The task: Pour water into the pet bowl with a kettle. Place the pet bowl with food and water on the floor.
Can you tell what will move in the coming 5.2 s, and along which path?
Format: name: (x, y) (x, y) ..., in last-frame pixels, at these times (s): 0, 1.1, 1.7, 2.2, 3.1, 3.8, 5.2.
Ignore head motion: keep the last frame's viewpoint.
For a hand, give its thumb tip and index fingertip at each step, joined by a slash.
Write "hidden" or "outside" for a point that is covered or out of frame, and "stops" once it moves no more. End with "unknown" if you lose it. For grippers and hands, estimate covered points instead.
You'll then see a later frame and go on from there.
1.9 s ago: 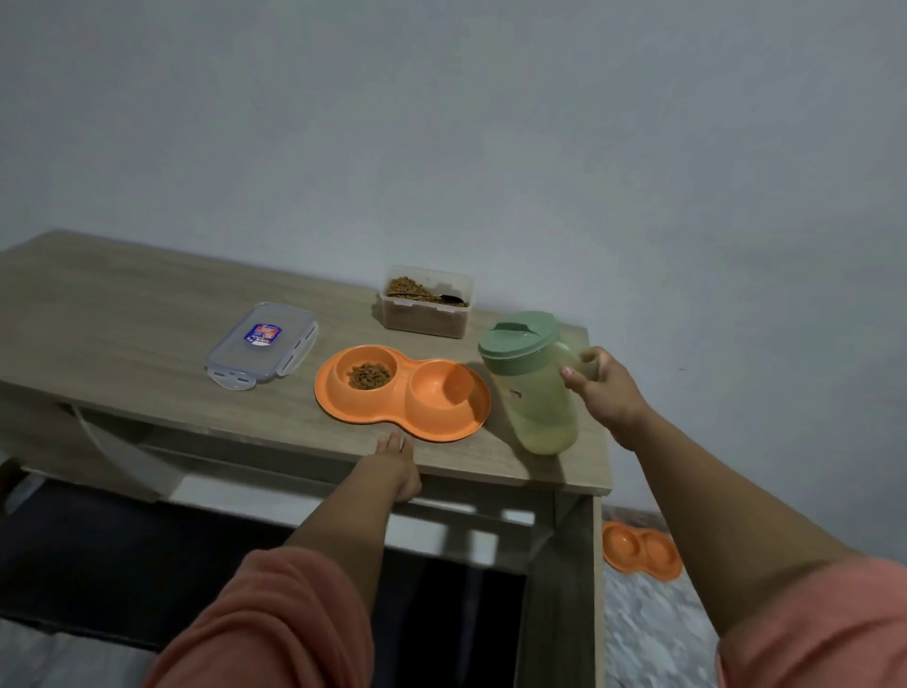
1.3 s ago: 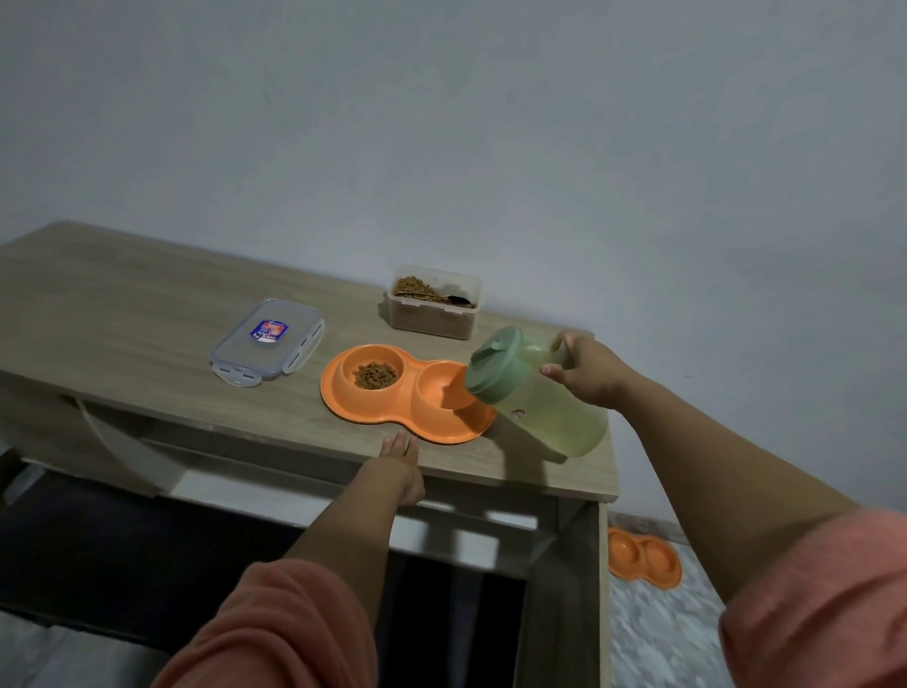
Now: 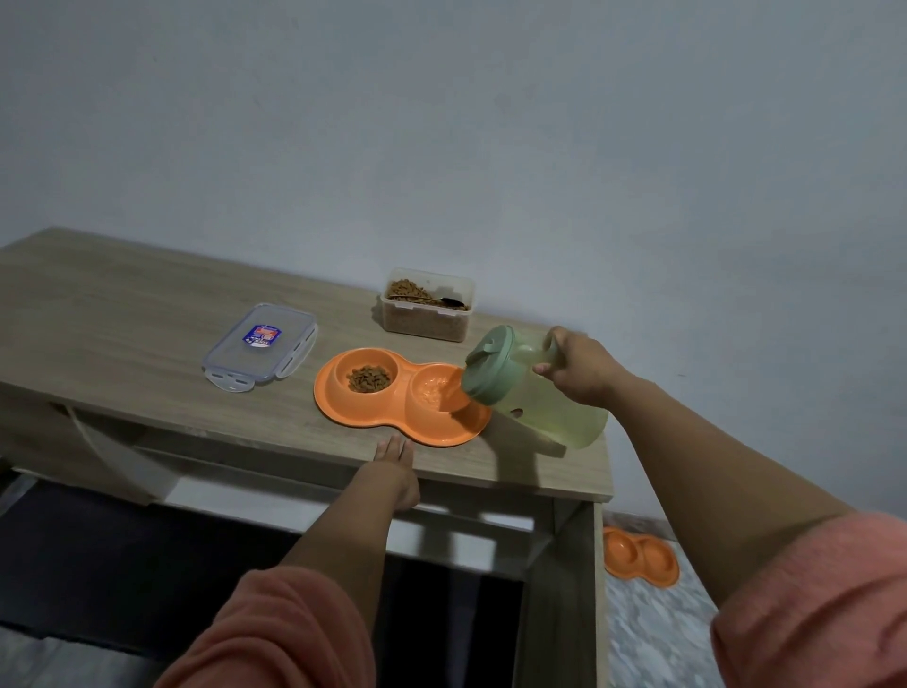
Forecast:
green lidded water pitcher: (534, 389) (560, 391) stops
orange double pet bowl: (402, 397) (402, 397) (402, 394) (399, 401) (581, 617) (880, 657) (757, 480)
left hand: (399, 486)/(400, 433) (386, 459)/(372, 436) (341, 374)/(323, 393) (345, 372)/(321, 388) (489, 544)/(457, 543) (771, 557)/(702, 534) (717, 473)/(684, 487)
right hand: (534, 362)/(546, 354) (571, 437)/(583, 454) (463, 396)/(482, 428) (455, 410)/(472, 437) outside outside (834, 497)/(831, 516)

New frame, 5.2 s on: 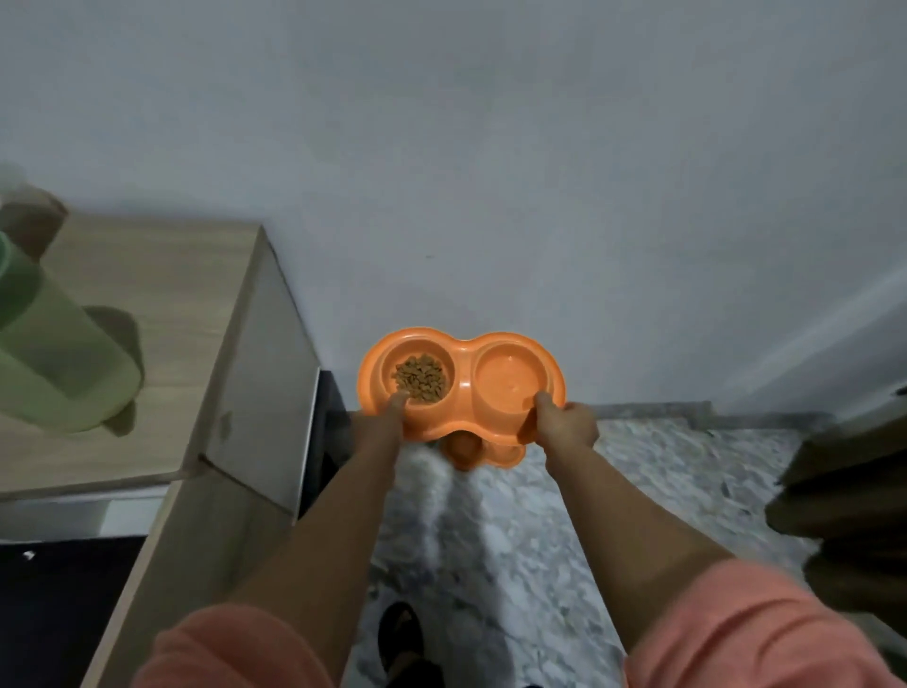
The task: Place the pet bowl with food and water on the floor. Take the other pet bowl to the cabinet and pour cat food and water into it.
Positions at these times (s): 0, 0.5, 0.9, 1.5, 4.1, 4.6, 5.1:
orange double pet bowl: (462, 384) (435, 419) (422, 446) (398, 448) (405, 454) stops
left hand: (405, 388)/(388, 409) (398, 430)/(400, 448) (395, 450)/(389, 465) (373, 452)/(369, 466) unknown
right hand: (538, 391)/(544, 411) (480, 422)/(484, 428) (453, 443)/(464, 448) (428, 448)/(438, 454) unknown

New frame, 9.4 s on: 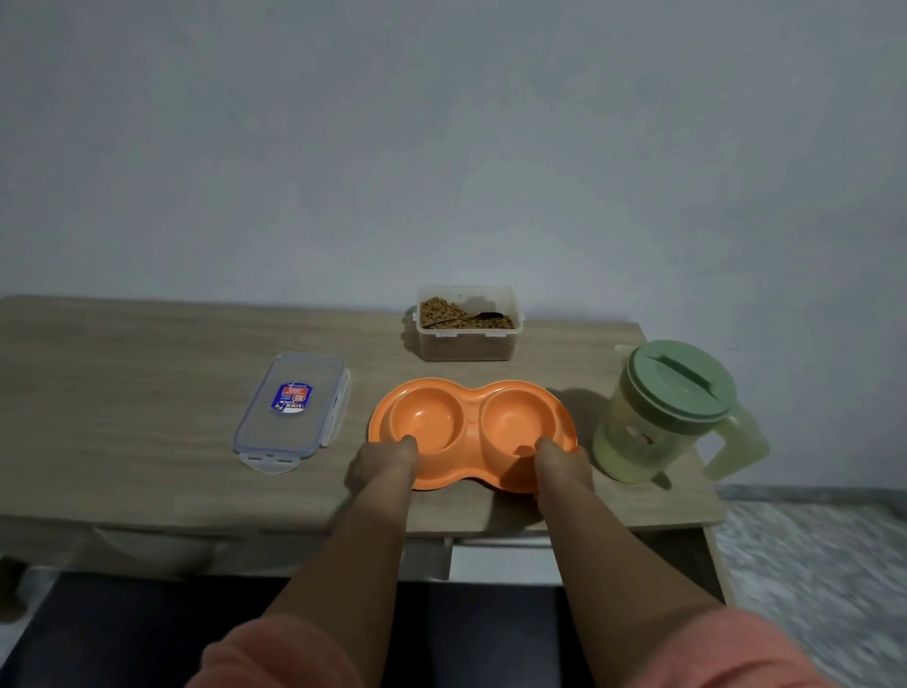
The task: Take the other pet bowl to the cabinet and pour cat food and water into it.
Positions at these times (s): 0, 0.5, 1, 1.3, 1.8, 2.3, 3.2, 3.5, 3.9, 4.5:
clear container of cat food: (468, 325) (468, 325) (468, 325) (468, 325) (468, 325) (468, 325) (466, 320) (462, 318) (451, 325) (423, 352)
metal spoon: (471, 318) (471, 318) (471, 318) (471, 318) (471, 318) (471, 318) (471, 318) (471, 318) (471, 318) (429, 344)
left hand: (408, 442)/(396, 458) (409, 443)/(397, 457) (407, 444)/(391, 463) (406, 446)/(388, 461) (409, 445)/(385, 460) (394, 399)/(376, 427) (394, 306)/(388, 338) (388, 304)/(383, 337) (407, 304)/(403, 320) (356, 332)/(391, 343)
right hand: (542, 440)/(572, 444) (542, 441)/(568, 451) (540, 442)/(564, 457) (540, 443)/(563, 459) (537, 441)/(561, 460) (550, 409)/(576, 409) (522, 323)/(514, 340) (524, 327)/(515, 341) (529, 332)/(515, 353) (462, 323)/(448, 309)

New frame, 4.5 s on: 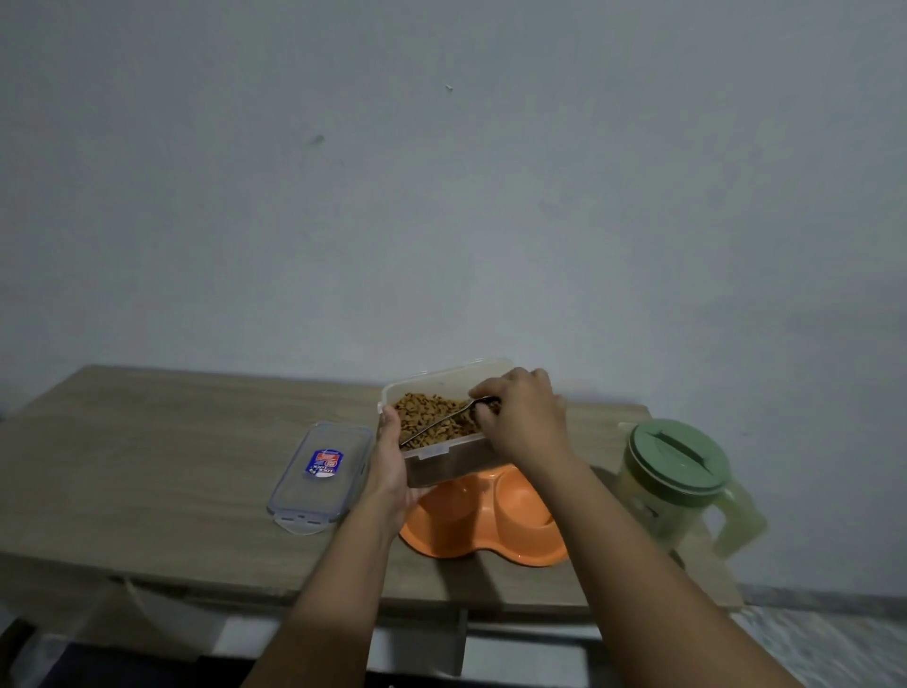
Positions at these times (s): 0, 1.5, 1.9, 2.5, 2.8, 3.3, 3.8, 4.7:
clear container of cat food: (446, 421) (448, 438) (446, 435) (411, 438) (387, 438) (347, 441) (340, 444) (340, 450)
metal spoon: (451, 416) (510, 401) (498, 419) (483, 419) (470, 416) (490, 427) (483, 449) (426, 445)
left hand: (392, 402)/(419, 413) (393, 420)/(373, 415) (392, 428)/(368, 421) (360, 445)/(337, 443) (341, 452)/(317, 451) (309, 460)/(285, 461) (303, 466)/(279, 468) (304, 466)/(277, 458)
right hand: (481, 396)/(469, 384) (539, 374)/(521, 381) (541, 395)/(516, 405) (528, 409)/(510, 410) (515, 410)/(499, 410) (534, 423)/(515, 421) (486, 431)/(479, 432) (439, 433)/(418, 436)

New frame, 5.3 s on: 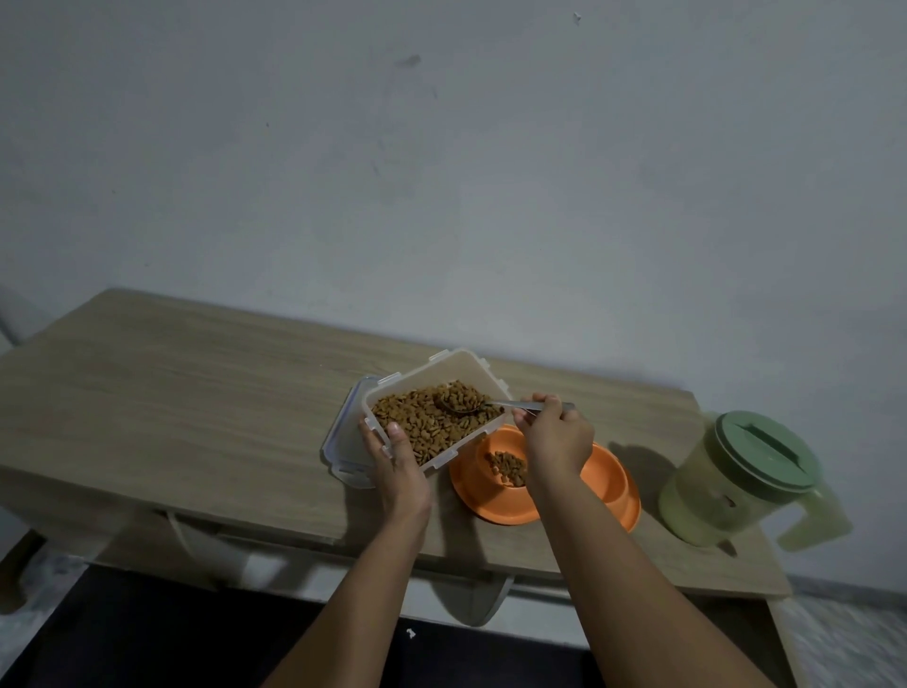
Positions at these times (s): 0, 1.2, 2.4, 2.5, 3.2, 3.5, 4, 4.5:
clear container of cat food: (435, 410) (422, 411) (456, 411) (454, 411) (431, 409) (422, 407) (419, 403) (429, 407)
metal spoon: (503, 404) (553, 429) (501, 411) (504, 409) (519, 395) (556, 405) (552, 426) (453, 394)
left hand: (393, 419)/(360, 409) (392, 430)/(356, 429) (422, 422)/(378, 410) (419, 423)/(377, 413) (397, 427)/(362, 421) (386, 425)/(354, 424) (384, 421)/(355, 418) (386, 414)/(360, 407)
right hand: (552, 402)/(529, 397) (578, 416)/(565, 415) (531, 407)/(518, 405) (532, 408)/(524, 404) (566, 398)/(559, 394) (603, 411)/(593, 406) (578, 426)/(567, 420) (468, 419)/(451, 388)

